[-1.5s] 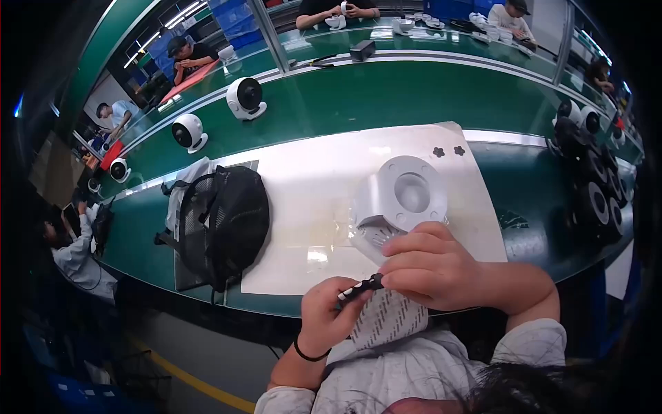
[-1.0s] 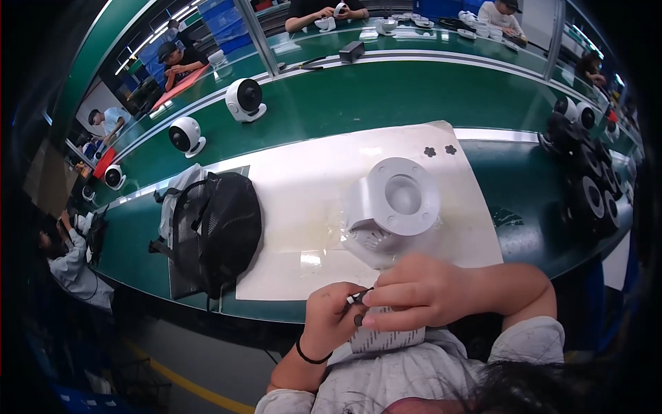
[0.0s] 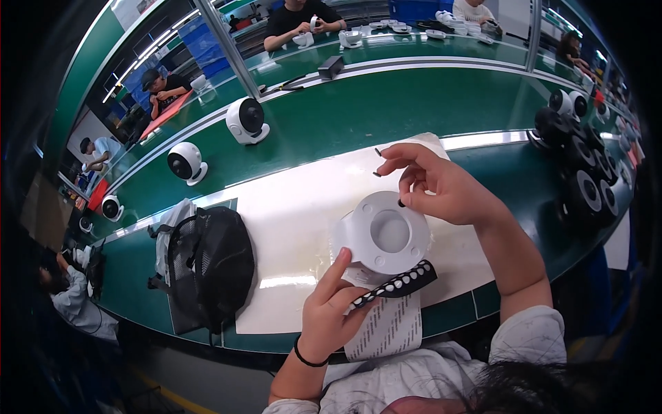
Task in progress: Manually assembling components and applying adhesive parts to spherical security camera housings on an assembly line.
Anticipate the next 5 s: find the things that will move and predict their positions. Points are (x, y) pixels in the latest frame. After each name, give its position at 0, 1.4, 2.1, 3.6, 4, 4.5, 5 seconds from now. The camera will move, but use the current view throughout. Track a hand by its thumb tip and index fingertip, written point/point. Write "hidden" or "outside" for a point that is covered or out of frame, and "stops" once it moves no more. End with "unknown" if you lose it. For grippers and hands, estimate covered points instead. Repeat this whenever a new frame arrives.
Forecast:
sheet of black adhesive pads: (387, 308) (384, 321) (362, 345) (317, 330) (312, 326) (315, 322) (308, 329)
white spherical security camera: (383, 236) (383, 236) (383, 236) (353, 161) (416, 102) (443, 103) (443, 103)
white spherical security camera: (247, 121) (247, 121) (247, 121) (247, 121) (247, 121) (287, 109) (275, 182)
left hand: (373, 299)/(366, 288) (376, 303)/(363, 294) (360, 309)/(343, 300) (301, 318)/(287, 310) (297, 325)/(287, 310) (305, 330)/(281, 301) (300, 326)/(272, 303)
right hand: (411, 197)/(385, 152) (390, 272)/(393, 266) (364, 319)/(358, 315) (380, 135)/(379, 142) (406, 132)/(409, 133) (328, 128)/(339, 115) (317, 129)/(328, 145)

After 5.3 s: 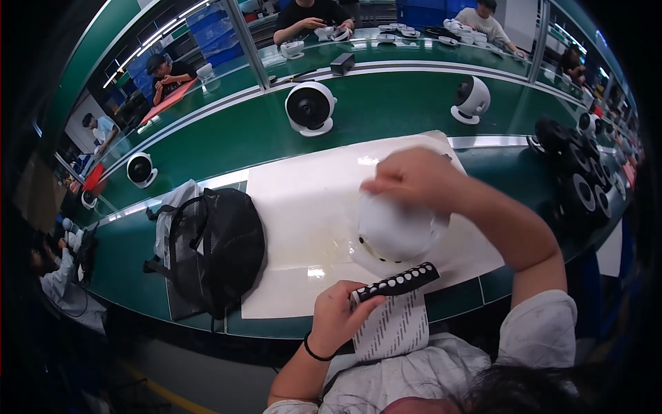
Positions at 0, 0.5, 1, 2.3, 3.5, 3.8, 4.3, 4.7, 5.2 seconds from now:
sheet of black adhesive pads: (393, 308) (391, 337) (365, 325) (323, 341) (299, 331) (301, 335) (302, 327) (299, 329) (290, 329)
white spherical security camera: (398, 219) (364, 235) stops
left hand: (378, 300)/(360, 287) (382, 311)/(357, 313) (340, 331)/(313, 331) (316, 328)/(300, 320) (288, 313)/(273, 306) (297, 310)/(283, 299) stops
right hand: (369, 188)/(394, 191) (384, 313)/(380, 301) (394, 334)/(366, 277) (347, 329)/(330, 321) (315, 365)/(289, 350) (342, 225)/(321, 165) (337, 225)/(302, 167) (300, 238)/(252, 205) (283, 246)/(245, 222)

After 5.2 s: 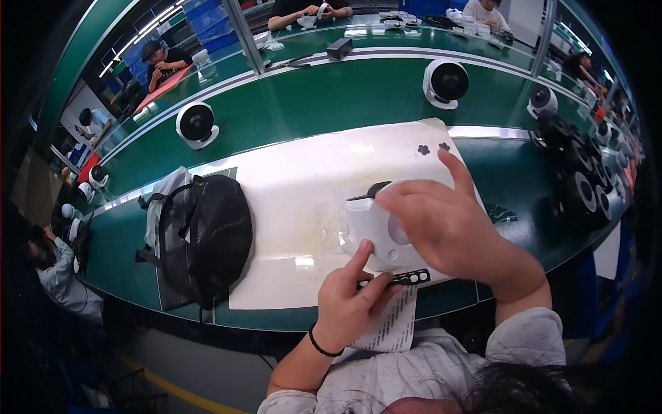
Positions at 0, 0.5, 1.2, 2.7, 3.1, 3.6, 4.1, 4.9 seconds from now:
sheet of black adhesive pads: (391, 310) (385, 313) (372, 320) (309, 313) (287, 305) (292, 298) (284, 302) (295, 297)
white spherical security camera: (385, 221) (385, 221) (385, 221) (375, 134) (398, 79) (415, 84) stops
white spherical security camera: (197, 125) (197, 125) (197, 125) (197, 125) (197, 125) (224, 103) (240, 132) (259, 223)
left hand: (392, 285)/(388, 276) (388, 283)/(381, 272) (375, 286)/(367, 275) (290, 301)/(285, 285) (261, 289)/(257, 261) (279, 290)/(279, 278) (260, 283)/(268, 278) (281, 292)/(272, 275)
right hand: (412, 221)/(387, 196) (401, 259)/(402, 257) (400, 293)/(393, 285) (388, 121)/(382, 123) (386, 111)/(387, 112) (270, 131)/(273, 116) (275, 128)/(286, 118) (303, 290)/(295, 252)

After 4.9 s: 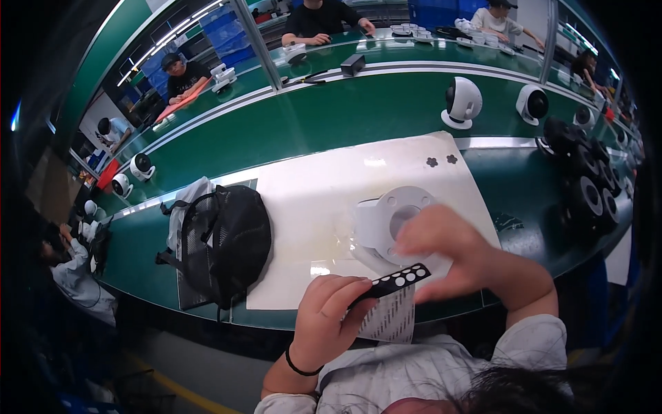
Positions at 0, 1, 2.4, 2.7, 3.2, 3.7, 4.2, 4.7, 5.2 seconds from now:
sheet of black adhesive pads: (391, 302) (362, 301) (364, 297) (369, 297) (371, 303) (370, 305) (368, 309) (367, 320) (375, 317)
left hand: (371, 300)/(369, 280) (342, 290)/(331, 282) (352, 280)/(345, 270) (358, 278)/(351, 268) (362, 280)/(355, 272) (366, 279)/(357, 272) (369, 278)/(358, 268) (369, 289)/(355, 278) (376, 296)/(361, 284)
right hand: (410, 291)/(404, 250) (378, 283)/(378, 267) (394, 198)/(387, 150) (401, 225)/(364, 202) (369, 202)/(354, 170) (377, 233)/(368, 220) (375, 265)/(376, 252) (383, 289)/(378, 277) (406, 283)/(406, 281)

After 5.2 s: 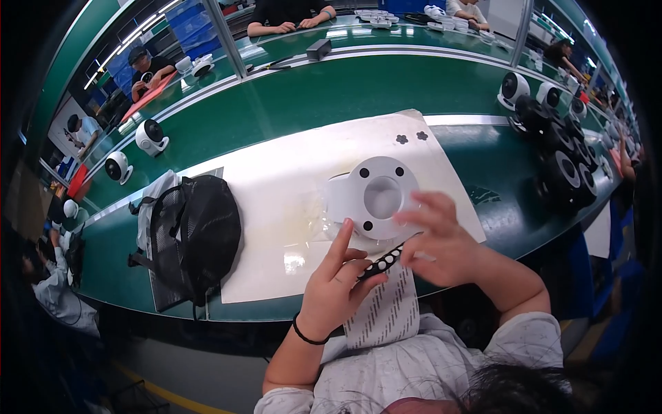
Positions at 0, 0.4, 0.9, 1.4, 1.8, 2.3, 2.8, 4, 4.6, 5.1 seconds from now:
sheet of black adhesive pads: (385, 296) (385, 295) (382, 291) (369, 291) (371, 291) (366, 299) (361, 300) (356, 303) (356, 304) (362, 306)
white spherical security camera: (373, 199) (373, 199) (372, 194) (401, 75) (422, 76) stops
left hand: (383, 276)/(367, 266) (380, 270)/(365, 259) (375, 272)/(359, 260) (361, 286)/(349, 266) (361, 283)/(348, 263) (353, 286)/(340, 267) (341, 291)/(330, 272) (330, 297)/(318, 273) (331, 297)/(320, 274) (335, 300)/(323, 276)
right hand: (412, 258)/(413, 255) (413, 228)/(415, 224) (408, 191)/(401, 178) (399, 103)/(399, 97) (389, 124)/(392, 115) (559, 367)/(555, 380) (567, 359)/(551, 380) (568, 350)/(547, 366) stops

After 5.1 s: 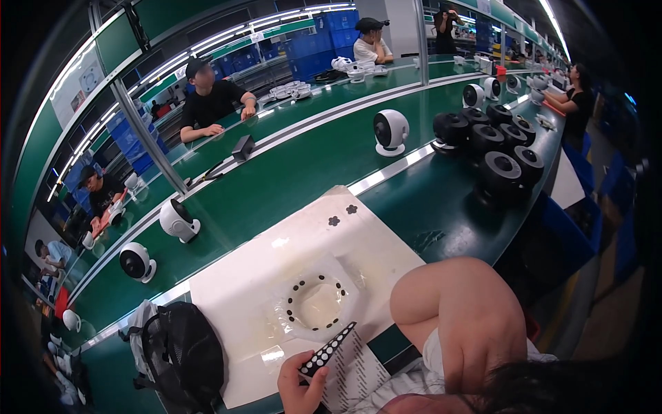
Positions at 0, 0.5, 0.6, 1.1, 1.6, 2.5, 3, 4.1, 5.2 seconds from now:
left hand: (323, 369)/(306, 354) (327, 368)/(309, 353) (327, 368)/(310, 353) (329, 368)/(312, 353) (333, 369)/(314, 355) (335, 366)/(319, 354) (338, 366)/(323, 355) (340, 368)/(326, 352) (344, 366)/(327, 354)
right hand: (514, 364)/(505, 376) (504, 379)/(485, 400) (507, 386)/outside (499, 378)/(467, 389) (496, 383)/(464, 388) (493, 378)/(463, 380) (491, 370)/(461, 372) (464, 380)/(434, 375) (443, 360)/(403, 373)

